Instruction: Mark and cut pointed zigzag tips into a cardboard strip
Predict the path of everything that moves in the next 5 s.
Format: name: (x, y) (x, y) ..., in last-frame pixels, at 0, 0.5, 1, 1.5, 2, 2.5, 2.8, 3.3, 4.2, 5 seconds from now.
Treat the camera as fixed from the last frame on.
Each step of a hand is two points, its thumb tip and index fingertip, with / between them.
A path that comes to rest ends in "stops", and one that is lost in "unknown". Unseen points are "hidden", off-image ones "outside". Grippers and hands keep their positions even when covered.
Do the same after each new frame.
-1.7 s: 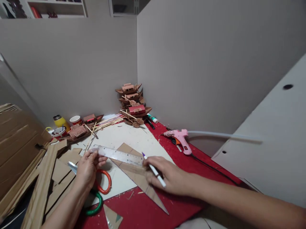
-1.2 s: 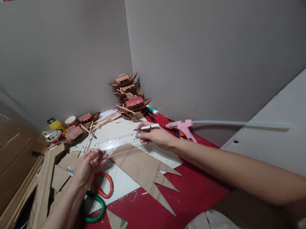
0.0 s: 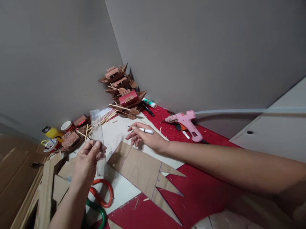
clear plastic ruler: (98, 140) (103, 134) (104, 159) (106, 158) (109, 156) (112, 153) stops
white marker with purple tip: (143, 130) (136, 150) (132, 136) (123, 136) (125, 136) (138, 127) (136, 128) (137, 127) (129, 142) (128, 143)
left hand: (103, 143)/(102, 146) (110, 137)/(107, 138) (69, 161)/(63, 158) (107, 160)/(109, 158) (108, 156)/(111, 154) (112, 151)/(114, 151) (112, 150)/(114, 150) stops
right hand: (130, 128)/(130, 132) (123, 162)/(124, 155) (125, 147)/(123, 146) (116, 141)/(113, 143) (119, 138)/(116, 139) (127, 121)/(125, 126) (128, 123)/(125, 129) (126, 129)/(128, 131) (122, 148)/(122, 150) (121, 149)/(121, 151)

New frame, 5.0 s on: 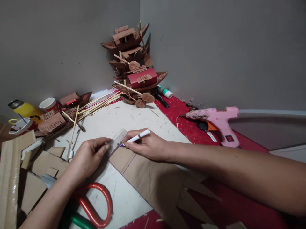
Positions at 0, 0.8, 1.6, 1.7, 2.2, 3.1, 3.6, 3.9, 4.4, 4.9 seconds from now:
clear plastic ruler: (111, 147) (112, 147) (112, 146) (112, 146) (112, 146) (112, 146) (112, 146) (108, 146) (96, 164) (99, 163)
white marker with purple tip: (136, 138) (146, 120) (142, 125) (141, 129) (138, 130) (138, 131) (137, 131) (145, 125) (145, 129) (143, 135)
left hand: (111, 145)/(115, 142) (110, 144)/(114, 143) (110, 144)/(113, 143) (111, 144)/(113, 142) (110, 144)/(113, 143) (110, 144)/(113, 142) (110, 145)/(114, 143) (105, 146)/(107, 142) (93, 165)/(96, 159) (95, 163)/(98, 159)
right hand: (125, 144)/(124, 148) (132, 125)/(132, 129) (133, 131)/(133, 133) (132, 135)/(133, 136) (130, 137)/(130, 139) (130, 139)/(131, 141) (130, 139)/(131, 141) (133, 132)/(134, 133) (133, 136)/(129, 136) (130, 140)/(125, 140)

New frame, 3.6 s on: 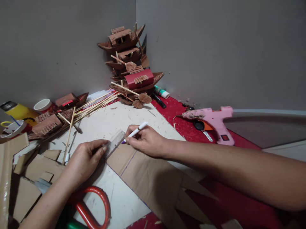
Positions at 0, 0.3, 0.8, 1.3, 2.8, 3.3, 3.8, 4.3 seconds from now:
clear plastic ruler: (109, 148) (105, 148) (93, 167) (96, 166) (94, 167) stops
white marker with purple tip: (135, 132) (142, 126) (143, 130) (141, 136) (139, 140) (138, 143) (134, 148) (132, 149)
left hand: (107, 147)/(111, 144) (102, 148)/(104, 144) (90, 168)/(93, 162) (92, 166)/(95, 162) (89, 168)/(92, 162) (89, 170)/(92, 164) stops
right hand: (128, 141)/(129, 143) (130, 134)/(132, 134) (130, 138)/(127, 138) (128, 141)/(123, 142) (130, 145)/(122, 145) (130, 148)/(120, 148) (125, 152)/(116, 153) (124, 154)/(115, 154)

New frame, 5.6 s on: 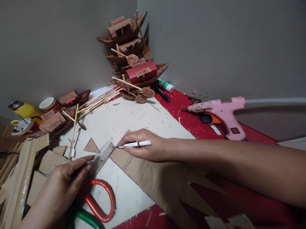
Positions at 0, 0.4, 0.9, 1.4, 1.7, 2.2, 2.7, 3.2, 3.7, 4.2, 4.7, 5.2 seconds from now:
clear plastic ruler: (98, 162) (98, 163) (98, 163) (121, 163) (125, 155) stops
white marker with purple tip: (134, 144) (134, 144) (137, 141) (160, 118) (167, 118) (167, 119) (163, 128) (158, 142) (154, 144) stops
left hand: (92, 169)/(96, 160) (92, 168)/(96, 159) (93, 169)/(96, 161) (117, 166)/(118, 157) (123, 153)/(124, 147) (125, 154)/(127, 149) stops
right hand: (128, 149)/(118, 149) (127, 149)/(118, 150) (128, 146)/(119, 146) (142, 126)/(138, 122) (149, 123)/(151, 125) (150, 123)/(152, 126) (147, 136)/(148, 136) (147, 150)/(145, 152) (144, 150)/(142, 153) stops

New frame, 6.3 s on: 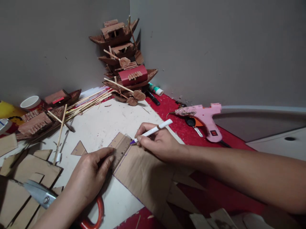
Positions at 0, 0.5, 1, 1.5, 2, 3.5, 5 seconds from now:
clear plastic ruler: (117, 157) (117, 158) (117, 158) (117, 158) (117, 158) (102, 177) (103, 179)
white marker with purple tip: (152, 132) (147, 140) (146, 140) (146, 140) (145, 140) (153, 139) (149, 153)
left hand: (113, 156)/(117, 152) (113, 156)/(118, 152) (113, 157)/(118, 152) (113, 156)/(118, 152) (114, 156)/(118, 152) (98, 182)/(102, 176) (96, 188)/(101, 178)
right hand: (138, 140)/(138, 141) (136, 148)/(135, 149) (135, 148)/(135, 148) (136, 147)/(135, 149) (137, 147)/(136, 149) (136, 146)/(132, 147) (136, 158)/(129, 161)

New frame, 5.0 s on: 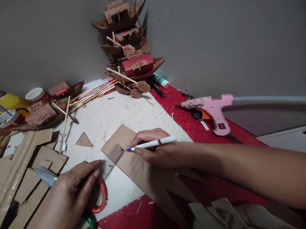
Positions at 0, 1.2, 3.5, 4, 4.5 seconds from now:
clear plastic ruler: (106, 167) (105, 167) (217, 128) (221, 141) (227, 150)
white marker with purple tip: (152, 144) (145, 147) (285, 196) (285, 211) (305, 222)
right hand: (139, 148)/(132, 152) (134, 150)/(130, 154) (237, 182)/(219, 164) (244, 199)/(225, 178) (255, 207)/(228, 184)

